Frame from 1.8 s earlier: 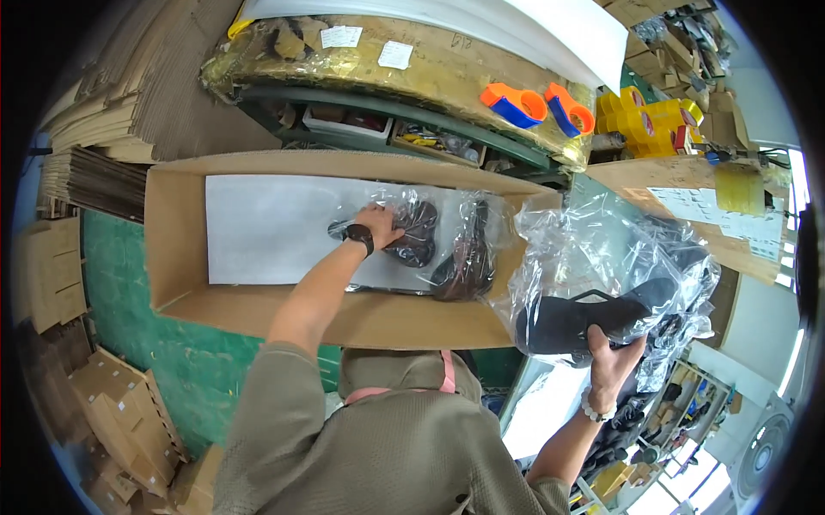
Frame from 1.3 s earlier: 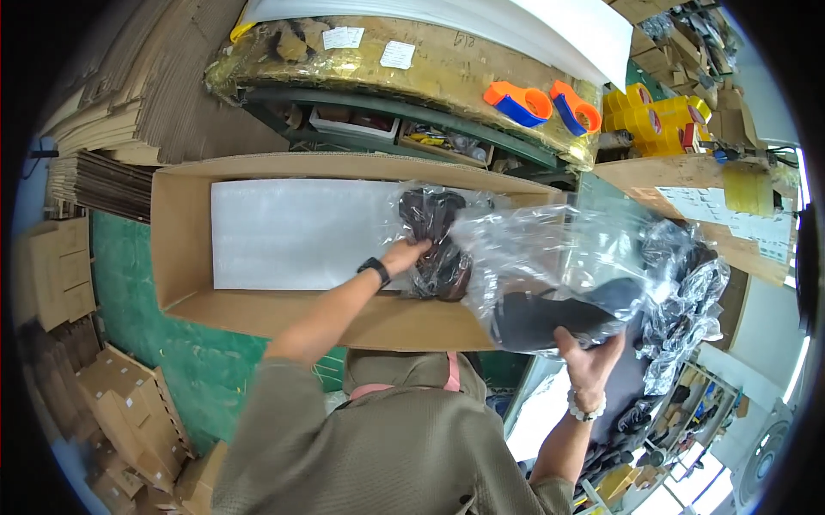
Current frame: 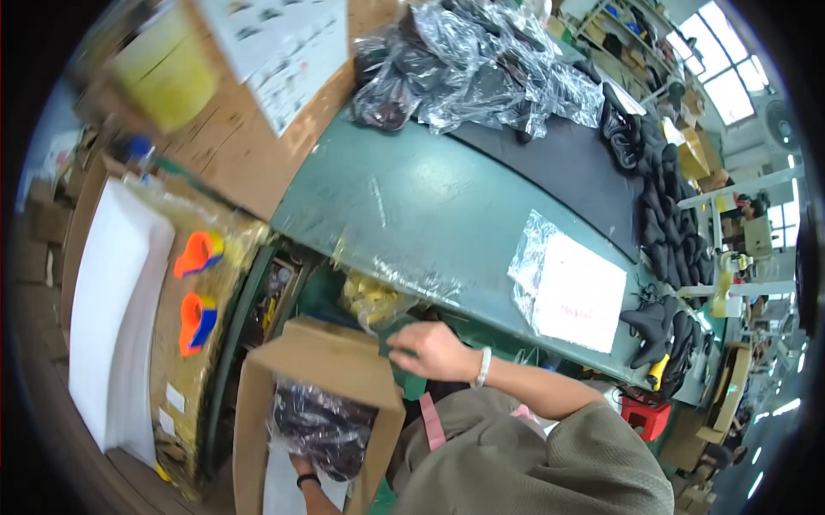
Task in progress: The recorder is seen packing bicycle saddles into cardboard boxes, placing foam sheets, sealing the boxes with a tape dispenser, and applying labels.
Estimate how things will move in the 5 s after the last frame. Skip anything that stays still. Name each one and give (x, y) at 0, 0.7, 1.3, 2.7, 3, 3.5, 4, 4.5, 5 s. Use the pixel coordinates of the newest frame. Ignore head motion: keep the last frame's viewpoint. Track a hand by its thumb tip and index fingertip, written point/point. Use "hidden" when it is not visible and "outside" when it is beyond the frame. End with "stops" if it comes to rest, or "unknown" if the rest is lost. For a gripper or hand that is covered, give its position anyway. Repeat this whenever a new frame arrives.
bagged brown bicycle saddle: (383, 103) (400, 84) (407, 210) (298, 445) stops
bagged brown bicycle saddle: hidden (461, 99) (448, 140) (295, 441) (301, 466) (315, 494) (311, 472) hidden hidden
bagged brown bicycle saddle: hidden hidden hidden hidden hidden hidden hidden (523, 107) (462, 181)
left hand: (295, 443)/(294, 437) (387, 100)/(366, 81) (400, 229)/(372, 219) (333, 458)/(330, 452) (337, 508)/(324, 500) (291, 492)/(297, 482) (284, 491)/(276, 490) (369, 293)/(361, 282) (482, 204)/(448, 184)
right hand: (398, 357)/(397, 342) (452, 108)/(468, 117) (443, 182)/(456, 178) (328, 504)/(310, 476) (319, 494)/(315, 477) (310, 477)/(310, 464) (370, 395)/(366, 379) (513, 125)/(539, 131) (471, 226)/(473, 214)

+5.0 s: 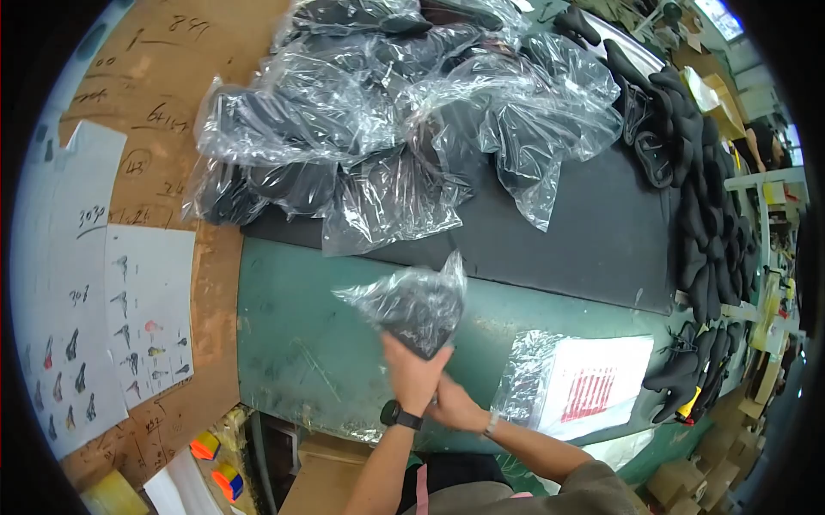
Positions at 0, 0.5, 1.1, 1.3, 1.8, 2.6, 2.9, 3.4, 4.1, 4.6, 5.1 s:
bagged brown bicycle saddle: (416, 313) (403, 356) (400, 402) (325, 508) outside outside outside stops
bagged brown bicycle saddle: hidden (484, 102) (457, 329) (473, 321) outside outside outside outside outside outside outside
long cardboard box: (329, 479) (329, 479) (329, 479) (329, 479) (329, 479) (329, 479) (329, 479) (329, 479) (329, 479) (329, 479) outside
left hand: (444, 352)/(397, 330) (408, 398)/(372, 380) (421, 447)/(392, 432) outside outside outside outside outside outside outside outside
right hand: (432, 389)/(436, 365) (457, 106)/(493, 105) (418, 321)/(428, 296) (430, 311)/(431, 284) outside outside outside outside outside outside (322, 514)/(310, 496)

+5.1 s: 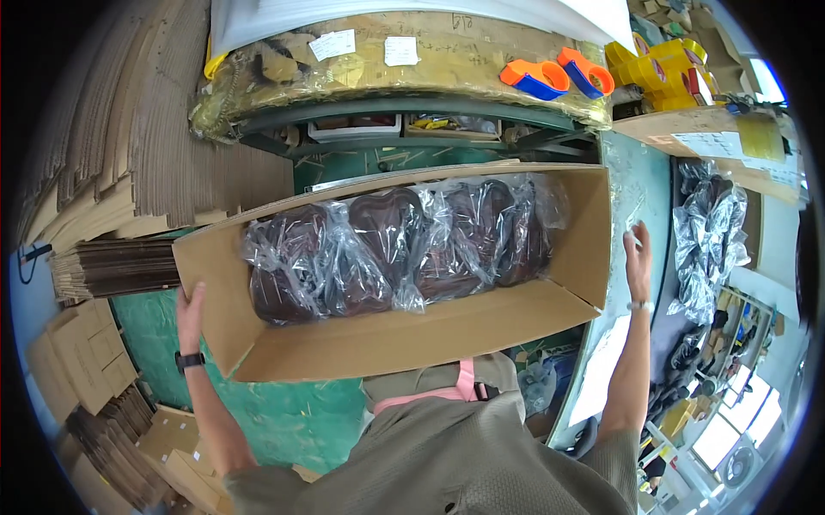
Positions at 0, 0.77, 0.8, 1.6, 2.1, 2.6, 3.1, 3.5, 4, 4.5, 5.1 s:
long cardboard box: (400, 270) (395, 248) (395, 250) (380, 255) (403, 248) (384, 256) (376, 258) (379, 261) (357, 261) (292, 286) (332, 269)
orange and blue tape dispenser: (535, 80) (535, 80) (535, 80) (535, 80) (544, 84) (399, 149) (410, 217) (428, 371) (396, 347) (273, 323) (253, 290)
left hand: (205, 284)/(194, 279) (305, 334)/(291, 298) (303, 309)/(281, 273) (375, 279)/(364, 246) (374, 268)/(365, 245) (377, 269)/(372, 247) (377, 265)/(373, 242) (374, 264)/(370, 241) (338, 284)/(331, 268) (239, 297)/(250, 295) (248, 260)/(261, 256)
right hand: (623, 235)/(633, 221) (519, 232)/(530, 208) (517, 225)/(529, 204) (469, 314)/(459, 283) (552, 103)/(556, 81) (387, 139)/(401, 137) (397, 214)/(415, 199) (420, 373)/(438, 353) (409, 369)/(406, 337) (313, 326)/(274, 311) (283, 295)/(260, 274)

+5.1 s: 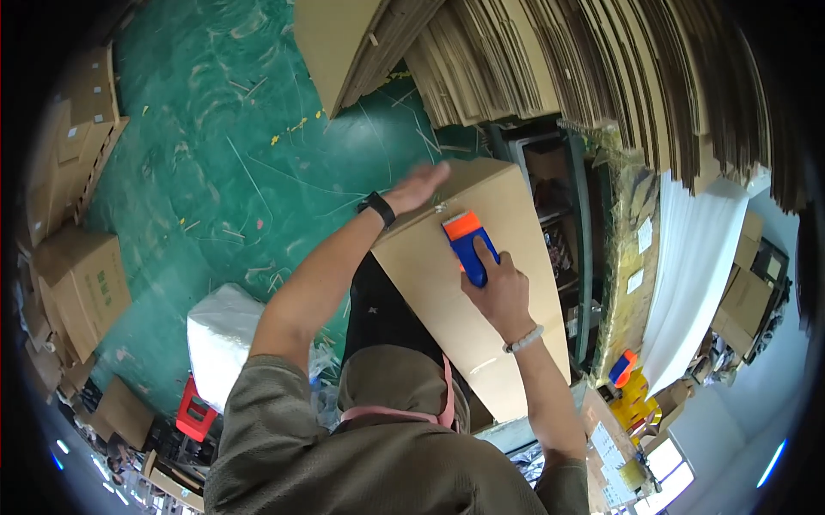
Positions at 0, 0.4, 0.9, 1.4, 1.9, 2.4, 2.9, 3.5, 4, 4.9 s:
long cardboard box: (477, 286) (472, 282) (469, 291) (461, 302) (457, 300) (470, 282) stops
orange and blue tape dispenser: (472, 248) (490, 296) (532, 405) (544, 388) (631, 341) stops
white paper label: (635, 281) (635, 281) (635, 281) (635, 281) (635, 281) (631, 265) (545, 372) (544, 403) (539, 407) (531, 414)
left hand: (448, 175)/(433, 169) (462, 170)/(445, 143) (526, 368)/(539, 348) (513, 364)/(527, 344) (510, 363)/(523, 343) (521, 365)/(536, 344) (546, 375)/(540, 369) (547, 396)/(543, 386) (527, 399)/(523, 396) (528, 416)/(523, 416)
right hand: (467, 276)/(478, 237) (489, 318)/(498, 287) (531, 420)/(538, 402) (542, 396)/(555, 382) (621, 333)/(634, 332) (626, 268)/(631, 262) (539, 372)/(541, 361) (542, 386)/(539, 385) (530, 401)/(525, 398) (524, 421)/(520, 419)

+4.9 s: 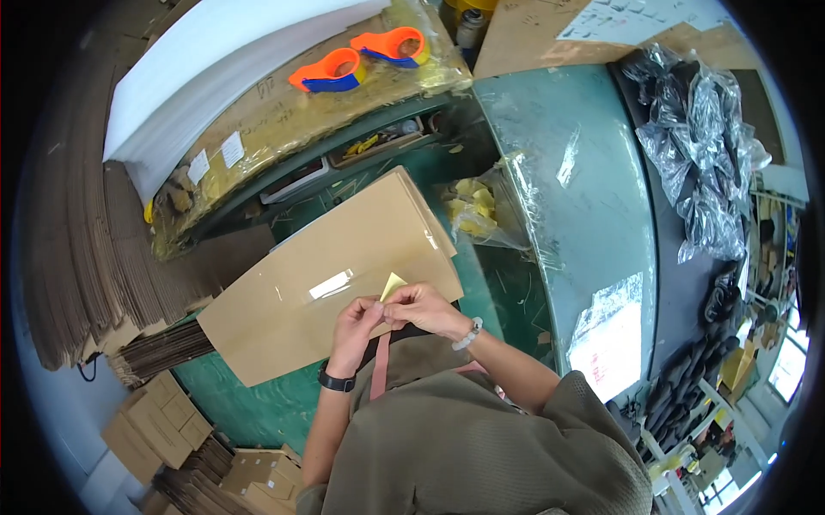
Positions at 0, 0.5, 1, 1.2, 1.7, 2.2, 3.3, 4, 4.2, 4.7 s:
long cardboard box: (335, 277) (335, 277) (335, 277) (335, 277) (335, 277) (354, 276) (353, 281) (376, 244) (346, 263) (263, 364)
white paper label: (391, 287) (367, 292) (385, 304) (366, 315) (299, 348) (521, 259) hidden hidden hidden hidden
yellow label backing paper: (393, 283) (492, 210) hidden hidden hidden hidden hidden hidden hidden hidden
left hand: (377, 303)/(382, 307) (356, 307)/(359, 303) (366, 317)/(364, 307) (347, 326)/(345, 317) (279, 355)/(279, 348) (264, 371)/(264, 366) (264, 359)/(262, 355) (224, 350)/(235, 354) (210, 425)/(219, 424) (243, 480)/(252, 480)
right hand: (387, 308)/(386, 312) (507, 215)/(503, 219) (497, 239)/(494, 235) (438, 259)/(440, 250) (306, 347)/(304, 335) (517, 257)/(515, 255) (472, 237)/(476, 235) (471, 167)/(478, 152) (351, 176)/(379, 145) (207, 345)/(217, 327)

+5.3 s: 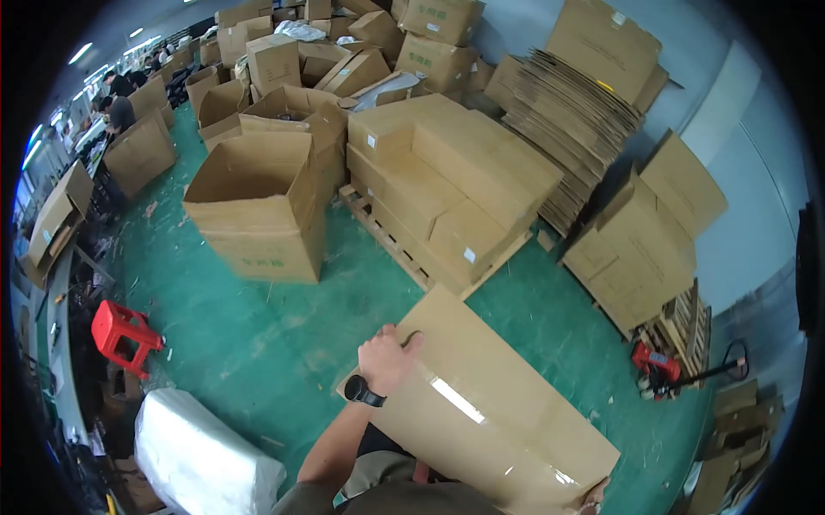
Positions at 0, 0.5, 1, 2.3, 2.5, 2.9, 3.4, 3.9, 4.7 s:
long cardboard box: (477, 412) (464, 245) (447, 193) (650, 447) outside outside outside outside hidden
left hand: (420, 336)/(392, 338) (427, 153)/(409, 160) (420, 144)/(406, 144) (363, 454)/(370, 459) (422, 504)/(426, 501) (497, 473)/(500, 462) outside outside unknown
right hand: (599, 470)/(586, 471) (593, 337)/(583, 346) (550, 267)/(548, 268) (378, 263)/(387, 266) (330, 336)/(342, 332) (325, 505)/(325, 496) outside unknown

